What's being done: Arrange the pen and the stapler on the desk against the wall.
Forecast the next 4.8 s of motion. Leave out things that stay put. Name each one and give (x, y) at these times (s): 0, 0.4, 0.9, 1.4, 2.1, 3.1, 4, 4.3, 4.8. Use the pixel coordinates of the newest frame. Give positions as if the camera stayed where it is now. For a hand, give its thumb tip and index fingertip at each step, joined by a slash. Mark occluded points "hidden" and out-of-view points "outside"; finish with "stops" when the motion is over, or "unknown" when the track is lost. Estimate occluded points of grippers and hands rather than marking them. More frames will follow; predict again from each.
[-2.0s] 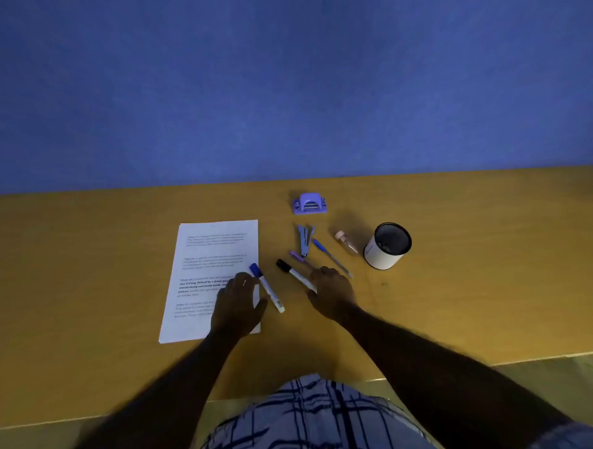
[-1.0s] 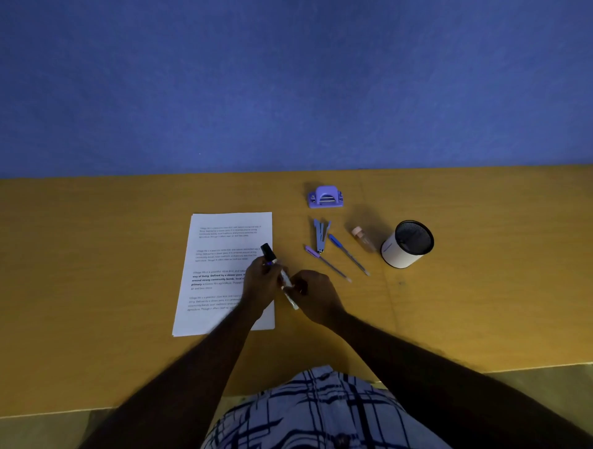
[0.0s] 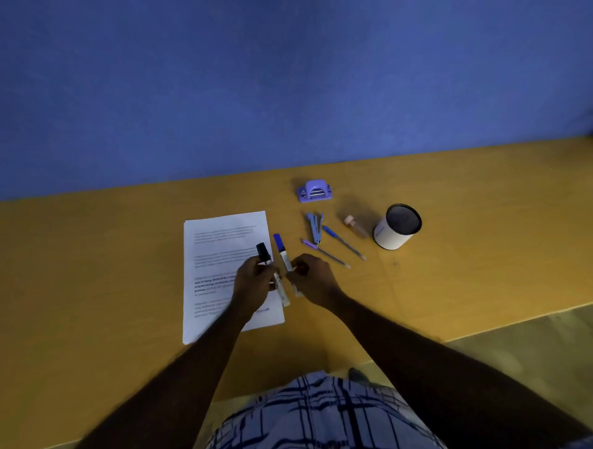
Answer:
black-capped marker: (273, 275) (298, 265) (334, 232) (367, 183) (363, 177) stops
blue-capped marker: (287, 264) (305, 257) (352, 219) (381, 171) (370, 166) (372, 170) stops
left hand: (273, 262)/(272, 260) (299, 252)/(296, 247) (338, 221)/(338, 218) (347, 214)/(337, 210) (339, 204)/(333, 202) (335, 207)/(330, 203) (310, 239)/(305, 236) (316, 251)/(310, 246) (320, 253)/(319, 254)
right hand: (287, 273)/(289, 269) (305, 264)/(308, 263) (340, 238)/(343, 235) (370, 186)/(375, 187) (365, 178)/(370, 176) (369, 177)/(377, 174) (338, 223)/(341, 219) (334, 265)/(338, 259) (327, 259)/(329, 258)

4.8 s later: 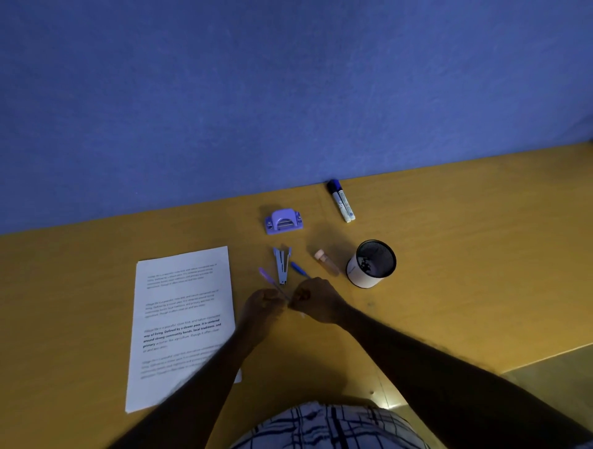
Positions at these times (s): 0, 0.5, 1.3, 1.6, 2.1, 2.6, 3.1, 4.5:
purple pen: (281, 291) (275, 294) (287, 287) (295, 277) (301, 261) (346, 200) (357, 197) (351, 190)
blue pen: (300, 270) (307, 276) (299, 277) (299, 270) (305, 256) (350, 195) (358, 192) (348, 190)
left hand: (281, 300)/(281, 298) (276, 289)/(281, 290) (289, 280)/(294, 282) (295, 273)/(299, 271) (300, 257)/(302, 253) (298, 238)/(301, 241) (308, 234)/(310, 233) (294, 248)/(293, 245)
right hand: (289, 305)/(293, 303) (311, 285)/(312, 282) (301, 283)/(302, 288) (303, 281)/(302, 282) (307, 272)/(307, 267) (346, 210)/(351, 206) (358, 200)/(359, 200) (337, 202)/(341, 204)

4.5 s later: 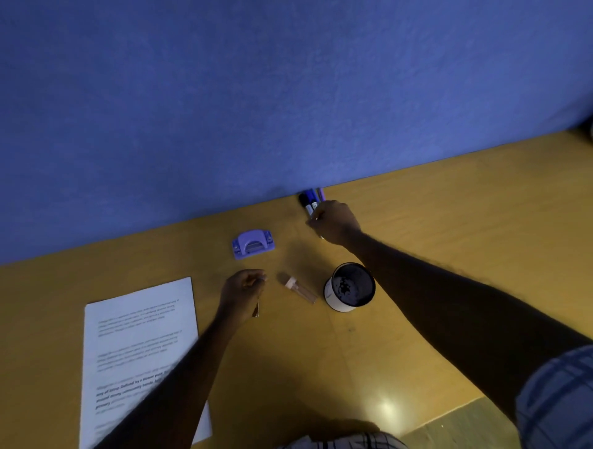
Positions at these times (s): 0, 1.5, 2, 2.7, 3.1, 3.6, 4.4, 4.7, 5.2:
small clear bottle with pink cap: (299, 290) (248, 292) (230, 301) (239, 294) (269, 272) (308, 234) (337, 196) (331, 193) (332, 196)
light blue stapler: (256, 310) (256, 310) (244, 302) (258, 280) (295, 250) (332, 218) (349, 185) (345, 183) (355, 203)
left hand: (264, 278)/(264, 273) (247, 280)/(256, 284) (226, 285)/(232, 290) (237, 279)/(244, 286) (268, 261)/(273, 264) (308, 222)/(313, 226) (314, 219)/(316, 218) (314, 219)/(315, 220) (316, 222)/(312, 223)
right hand: (310, 222)/(314, 222) (249, 293)/(254, 271) (247, 298)/(265, 271) (254, 285)/(264, 259) (288, 258)/(285, 260) (309, 236)/(320, 227) (336, 192)/(341, 196) (332, 191)/(337, 193) (349, 204)/(360, 202)

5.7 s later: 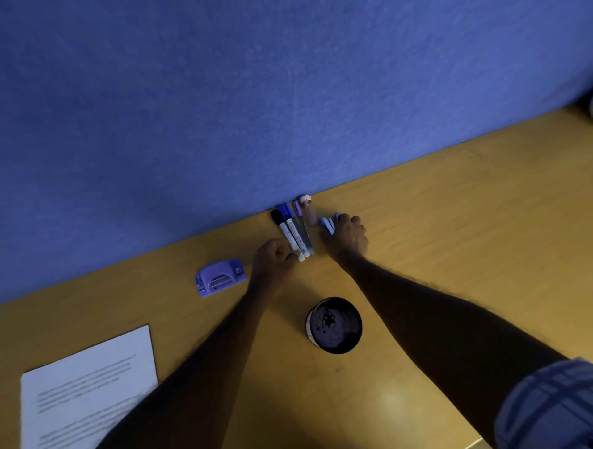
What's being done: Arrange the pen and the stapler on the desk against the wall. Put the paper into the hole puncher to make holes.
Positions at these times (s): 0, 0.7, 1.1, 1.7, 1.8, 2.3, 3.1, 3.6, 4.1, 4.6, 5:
printed paper sheets: (89, 393) (89, 393) (89, 393) (89, 393) (89, 393) (126, 415) (130, 413) (136, 405) (172, 368) (204, 363) (210, 374)
left hand: (296, 252)/(290, 248) (269, 282)/(258, 266) (212, 360)/(200, 332) outside outside outside outside outside outside (135, 444)/(133, 420) (124, 431)/(132, 418)
right hand: (322, 226)/(341, 218) (311, 253)/(318, 224) (251, 325)/(250, 288) (186, 431)/(195, 386) (170, 442)/(185, 395) (133, 447)/(167, 400) (127, 441)/(136, 426) (137, 436)/(137, 416) (177, 415)/(180, 388) (220, 405)/(227, 372) (272, 344)/(273, 342)

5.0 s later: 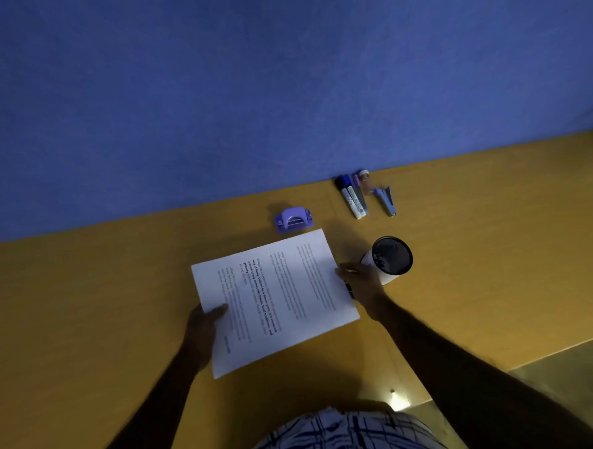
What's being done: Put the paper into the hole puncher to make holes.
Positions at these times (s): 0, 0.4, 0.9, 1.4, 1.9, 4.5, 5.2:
printed paper sheets: (275, 298) (281, 288) (282, 280) (283, 275) (286, 270) (292, 269) (293, 268)
left hand: (227, 308)/(232, 300) (238, 287)/(240, 284) (243, 276)/(243, 274) (244, 273)/(244, 270) (247, 267)/(245, 263) (251, 262)/(247, 259) (251, 262)/(249, 258)
right hand: (337, 269)/(336, 270) (341, 265)/(336, 262) (341, 254)/(335, 252) (342, 251)/(337, 249) (333, 252)/(344, 241) (293, 213)/(300, 210) (289, 197)/(293, 199)

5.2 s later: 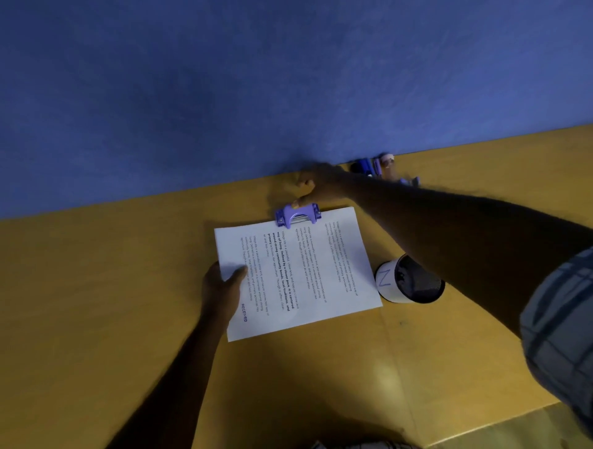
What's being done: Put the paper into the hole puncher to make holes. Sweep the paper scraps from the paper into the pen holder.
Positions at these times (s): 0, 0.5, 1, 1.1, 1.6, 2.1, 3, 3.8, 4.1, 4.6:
printed paper sheets: (296, 272) (296, 277) (285, 296) (283, 299) (290, 320) (295, 344) (296, 321) (289, 334) (268, 302) (252, 288)
left hand: (246, 267)/(243, 261) (245, 269)/(244, 266) (235, 293)/(236, 292) (234, 300)/(236, 296) (241, 329)/(242, 319) (229, 359)/(231, 344) (259, 342)/(248, 310) (250, 348)/(246, 327) (227, 351)/(218, 316) (160, 352)/(149, 309)
right hand: (295, 190)/(299, 189) (308, 206)/(302, 197) (321, 222)/(312, 226) (319, 253)/(315, 260) (316, 363)/(305, 375) (331, 371)/(333, 348) (342, 333)/(354, 312) (335, 336)/(343, 304) (345, 342)/(348, 308) (365, 313)/(362, 280)

